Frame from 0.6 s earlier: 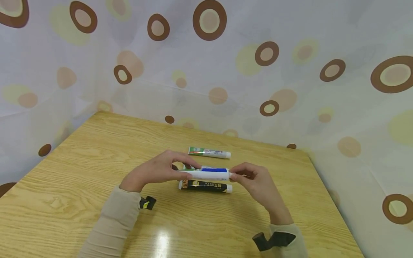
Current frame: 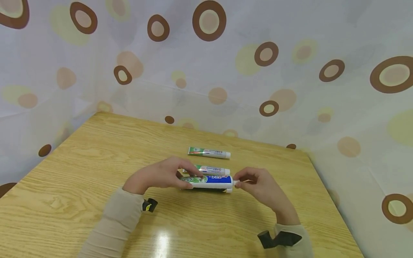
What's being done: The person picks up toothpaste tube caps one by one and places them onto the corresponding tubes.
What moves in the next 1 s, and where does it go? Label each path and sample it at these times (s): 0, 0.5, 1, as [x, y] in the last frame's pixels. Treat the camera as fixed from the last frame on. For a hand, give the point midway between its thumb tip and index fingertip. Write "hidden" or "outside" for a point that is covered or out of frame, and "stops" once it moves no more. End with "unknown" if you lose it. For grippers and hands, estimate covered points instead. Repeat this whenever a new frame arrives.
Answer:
blue and white toothpaste tube: [208, 182] [210, 189] [213, 198]
left hand: [203, 181] [205, 188] [207, 196]
right hand: [238, 180] [240, 188] [240, 197]

